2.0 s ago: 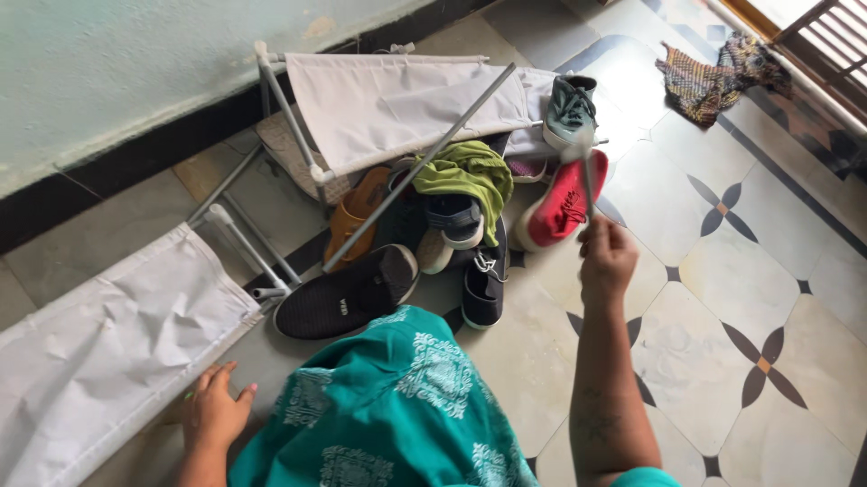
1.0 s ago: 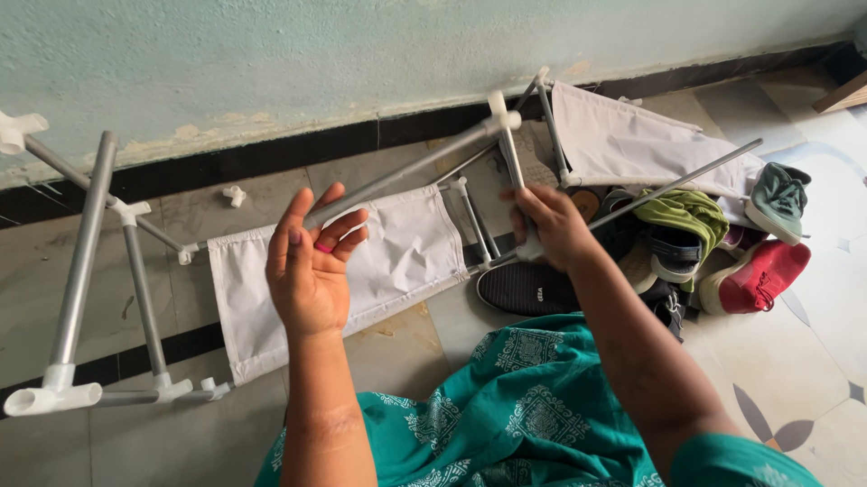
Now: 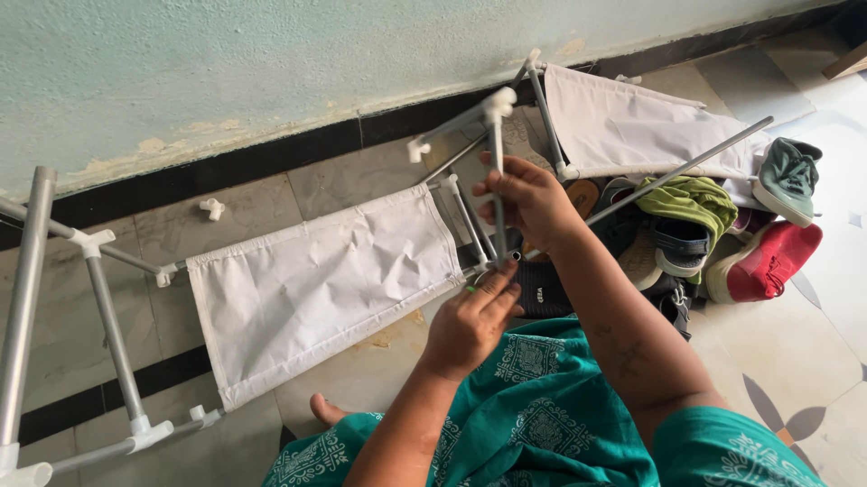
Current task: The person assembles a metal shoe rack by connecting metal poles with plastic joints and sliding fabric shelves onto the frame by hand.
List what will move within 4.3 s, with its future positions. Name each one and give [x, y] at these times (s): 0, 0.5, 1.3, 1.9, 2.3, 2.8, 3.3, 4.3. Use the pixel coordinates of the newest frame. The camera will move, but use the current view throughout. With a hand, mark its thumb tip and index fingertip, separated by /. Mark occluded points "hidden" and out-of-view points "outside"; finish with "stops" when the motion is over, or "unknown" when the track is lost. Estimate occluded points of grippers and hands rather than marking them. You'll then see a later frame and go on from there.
grey metal pole with white four-way joint: [461, 122] [482, 129] [500, 161] [408, 199] [410, 208] [418, 216] [405, 208] [417, 199]
short grey metal pole: [499, 187] [531, 213] [536, 195] [535, 240] [543, 240] [552, 237] [533, 245] [550, 235]
white three-way plastic joint: [417, 149] [432, 147] [446, 177] [358, 247] [360, 263] [374, 277] [359, 258] [363, 266]
left hand: [516, 305]/[511, 288] [485, 298]/[472, 271] [434, 279]/[413, 256] [376, 247]/[352, 225] [382, 257]/[352, 263] [359, 253]/[383, 293] [373, 258]/[346, 248] [350, 248]/[382, 268]
right hand: [500, 171]/[484, 159] [537, 169]/[518, 164] [547, 157]/[532, 164] [503, 191]/[466, 187] [500, 204]/[467, 192] [520, 218]/[480, 188] [496, 207]/[468, 195] [518, 202]/[485, 183]

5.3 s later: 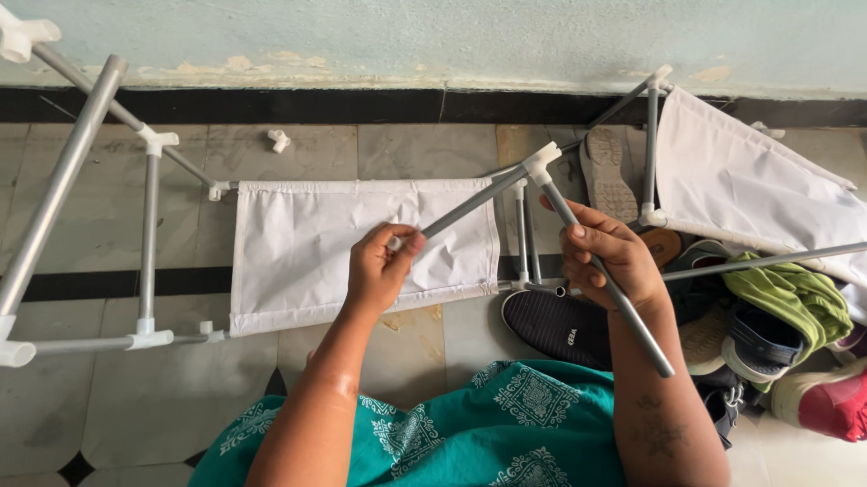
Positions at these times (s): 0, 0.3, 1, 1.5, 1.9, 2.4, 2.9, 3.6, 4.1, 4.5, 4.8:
grey metal pole with white four-way joint: [471, 204] [468, 216] [462, 210] [551, 113] [537, 125] [503, 239] [526, 250] [587, 221] [621, 230] [608, 238] [623, 212]
short grey metal pole: [607, 277] [613, 286] [596, 289] [588, 230] [599, 210] [615, 228] [616, 208] [503, 108] [491, 182] [483, 228] [482, 195]
white three-way plastic joint: [397, 243] [397, 270] [408, 232] [414, 212] [434, 155] [494, 135] stops
left hand: [422, 239]/[416, 231] [401, 241]/[400, 281] [431, 244]/[403, 265] [423, 220]/[416, 206] [447, 158]/[430, 134] [541, 229]/[548, 234] [537, 241]/[534, 278] [593, 225]/[595, 206] [591, 214]/[554, 185] [562, 238]/[520, 230] [582, 235]/[532, 235]
right hand: [578, 229]/[548, 201] [576, 242]/[544, 210] [556, 244]/[528, 216] [571, 203]/[586, 164] [564, 196]/[569, 156] [557, 231]/[575, 210] [561, 227]/[587, 208] [605, 203]/[591, 164] [596, 206]/[621, 187] [605, 204]/[608, 213] [607, 199]/[605, 205]

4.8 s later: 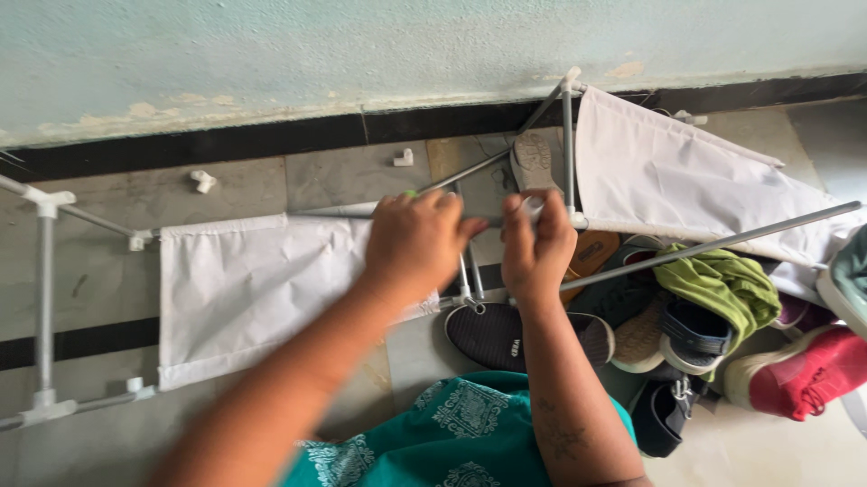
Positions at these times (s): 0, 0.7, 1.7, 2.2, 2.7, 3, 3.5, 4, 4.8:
grey metal pole with white four-way joint: [526, 219] [546, 226] [450, 245] [450, 264] [448, 251] [435, 240] [449, 252] [445, 267] [481, 167]
short grey metal pole: [393, 216] [305, 266] [392, 294] [398, 294] [404, 291] [368, 289] [382, 301] [407, 296] [365, 310]
left hand: [496, 245]/[451, 250] [356, 248]/[337, 257] [440, 271]/[435, 256] [440, 288]/[450, 281] [451, 287]/[459, 271] [419, 263]/[413, 238] [441, 269]/[429, 260] [452, 283]/[432, 293] [416, 288]/[408, 281]
right hand: [508, 208]/[509, 214] [620, 184]/[602, 179] [481, 226]/[462, 199] [493, 253]/[462, 216] [500, 222]/[467, 204] [462, 230]/[461, 204] [480, 227]/[467, 206] [453, 261]/[460, 206] [495, 155]/[509, 125]

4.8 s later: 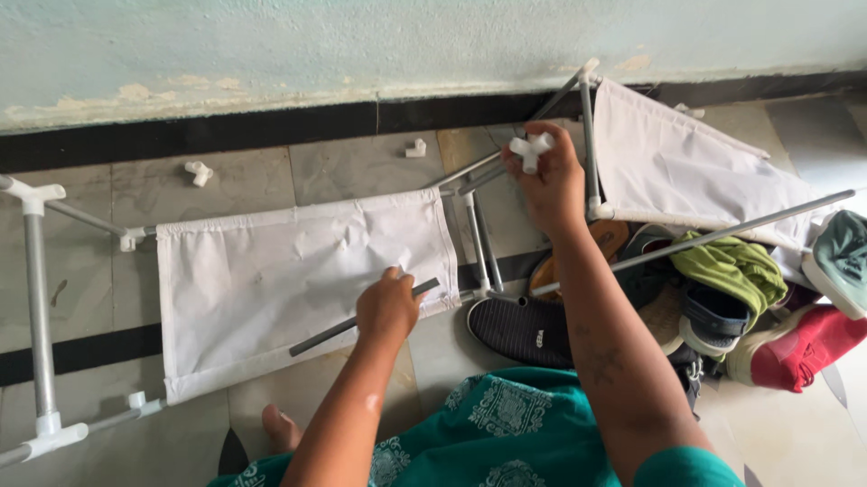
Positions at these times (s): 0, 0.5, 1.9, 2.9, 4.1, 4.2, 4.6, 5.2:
grey metal pole with white four-way joint: [496, 172] [488, 170] [478, 172] [481, 190] [482, 194] [483, 192] [479, 185] [479, 185]
short grey metal pole: [366, 318] [373, 330] [376, 330] [369, 306] [348, 252] [348, 250] [358, 262] [417, 350]
left hand: [419, 294]/[410, 287] [436, 321]/[417, 296] [415, 313]/[434, 302] [419, 290]/[417, 284] [392, 223]/[393, 207] [394, 222]/[393, 207] [410, 244]/[416, 216] [402, 266]/[417, 262]
right hand: [510, 160]/[527, 130] [502, 157]/[507, 140] [479, 161]/[490, 143] [483, 178]/[488, 164] [460, 222]/[473, 210] [461, 224]/[474, 211] [505, 215]/[514, 197] [577, 279]/[575, 260]

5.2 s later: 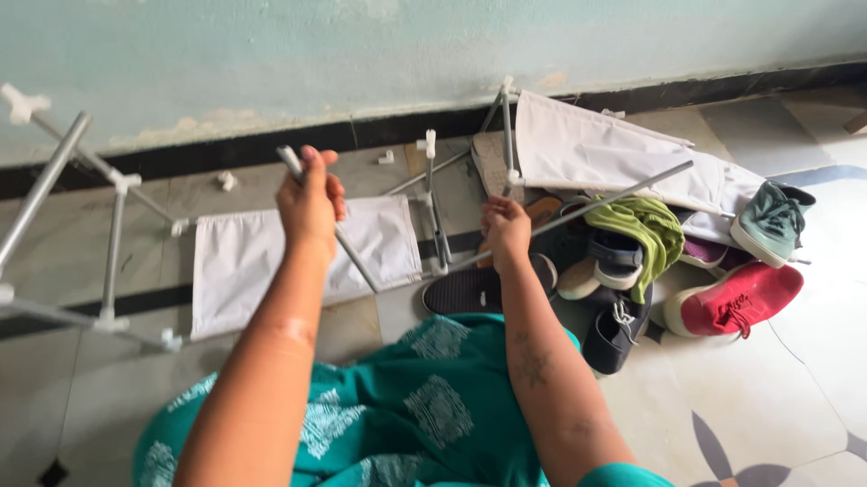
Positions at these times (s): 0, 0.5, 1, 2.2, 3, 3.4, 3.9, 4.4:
short grey metal pole: [329, 223] [246, 187] [271, 168] [369, 195] [381, 204] [377, 203] [383, 205] [388, 210]
white three-way plastic joint: [386, 158] [386, 158] [400, 125] [460, 196] [438, 220] stops
left hand: [308, 149]/[331, 161] [138, 161]/[208, 165] [264, 164]/[268, 168] [385, 190]/[384, 177] [404, 194]/[398, 180] [400, 189]/[402, 191] [403, 192]/[405, 191] [405, 199]/[407, 200]
right hand: [488, 209]/[488, 195] [437, 225]/[421, 212] [374, 129]/[371, 107] [435, 193]/[442, 167] [418, 199]/[421, 177] [419, 209]/[420, 180] stops

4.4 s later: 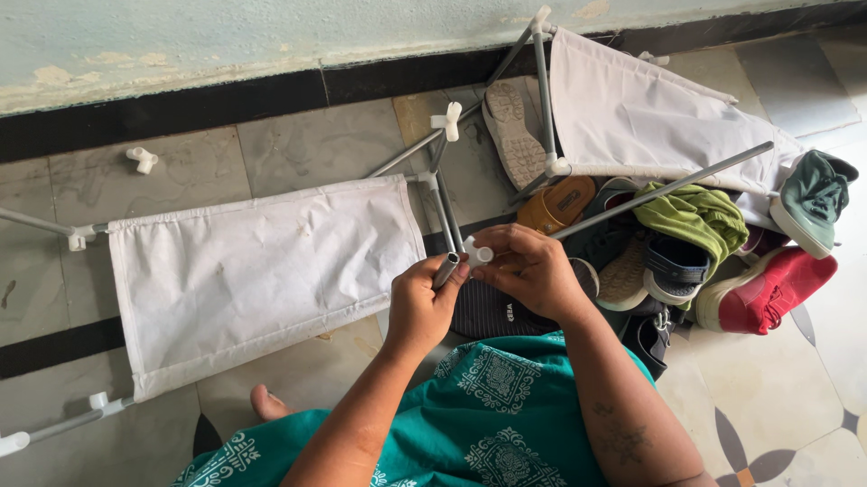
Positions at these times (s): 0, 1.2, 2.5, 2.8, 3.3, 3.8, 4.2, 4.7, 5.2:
short grey metal pole: [440, 277] [452, 295] [452, 297] [452, 289] [426, 269] [431, 286] [402, 298] stops
white three-way plastic joint: [477, 253] [467, 256] [479, 266] [482, 269] [439, 231] [446, 239] [460, 238] stops
short grey metal pole: [451, 214] [451, 214] [451, 214] [451, 214] [450, 193] [491, 189] [560, 184] [469, 224] [467, 213]
left hand: [466, 266]/[463, 259] [478, 265]/[484, 254] [483, 268]/[483, 267] [486, 273]/[480, 257] [454, 245]/[447, 232] [445, 248]/[447, 232] [413, 256]/[407, 247] [404, 257]/[409, 248] [401, 256]/[405, 248]
right hand: [480, 275]/[478, 244] [496, 250]/[490, 236] [488, 265]/[494, 245] [526, 254]/[526, 251] [458, 236]/[473, 231] [506, 273]/[506, 260] [545, 286]/[542, 271] [524, 264]/[528, 258] [516, 268]/[519, 260]

